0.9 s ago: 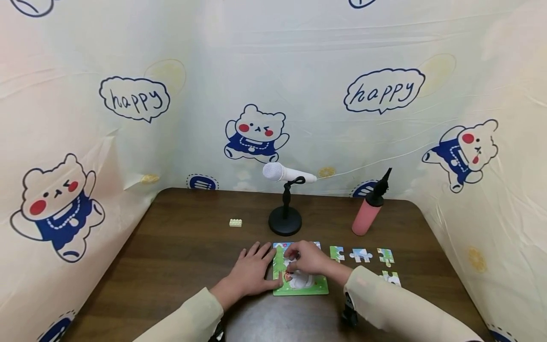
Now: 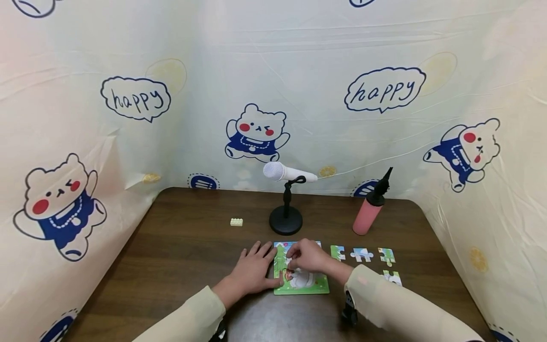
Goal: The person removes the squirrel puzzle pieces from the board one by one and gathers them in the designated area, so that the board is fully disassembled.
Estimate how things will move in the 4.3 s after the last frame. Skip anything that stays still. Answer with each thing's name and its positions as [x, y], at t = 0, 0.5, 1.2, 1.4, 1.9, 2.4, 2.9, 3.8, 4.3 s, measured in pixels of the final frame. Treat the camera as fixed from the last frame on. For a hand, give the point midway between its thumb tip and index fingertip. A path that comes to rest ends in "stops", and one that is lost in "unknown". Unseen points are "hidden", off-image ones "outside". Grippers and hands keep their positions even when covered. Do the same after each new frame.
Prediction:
green puzzle piece with brown acorn: [283, 265] [283, 262] [321, 261] [335, 266] [342, 273] [341, 273] [341, 274] hidden hidden
right hand: [279, 264] [282, 262] [319, 257] [332, 262] [339, 270] [339, 270] [338, 268] [304, 275] [304, 277]

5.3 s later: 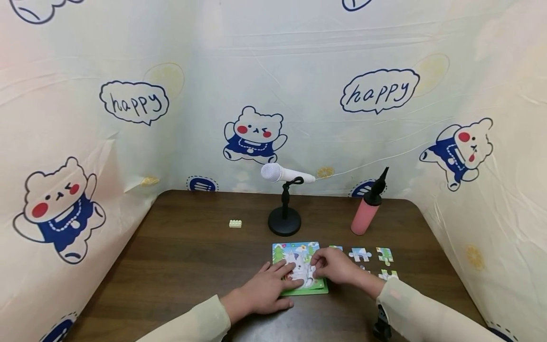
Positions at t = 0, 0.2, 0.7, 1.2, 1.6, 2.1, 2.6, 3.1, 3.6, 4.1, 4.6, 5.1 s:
green and white corner puzzle piece: [316, 282] [323, 278] [360, 282] [388, 294] [395, 300] stops
right hand: [304, 272] [312, 269] [349, 273] [377, 284] [385, 291] [385, 293] [384, 286] [344, 263] [298, 271] [289, 277] [287, 280] [288, 282]

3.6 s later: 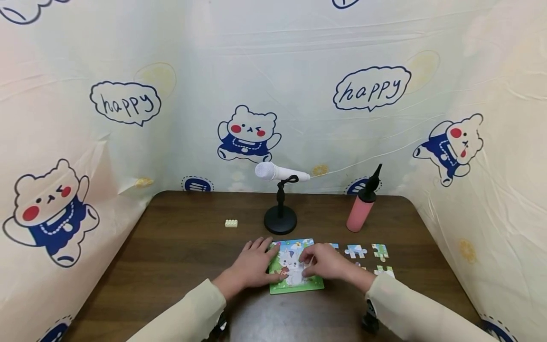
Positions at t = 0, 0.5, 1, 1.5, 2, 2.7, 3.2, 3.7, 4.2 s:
white puzzle piece with green edge: [296, 281] [295, 281] [294, 279] [294, 280] [295, 278] [330, 274] [359, 294] [363, 296] [365, 296]
right hand: [293, 269] [285, 276] [283, 279] [284, 280] [285, 275] [321, 267] [350, 289] stops

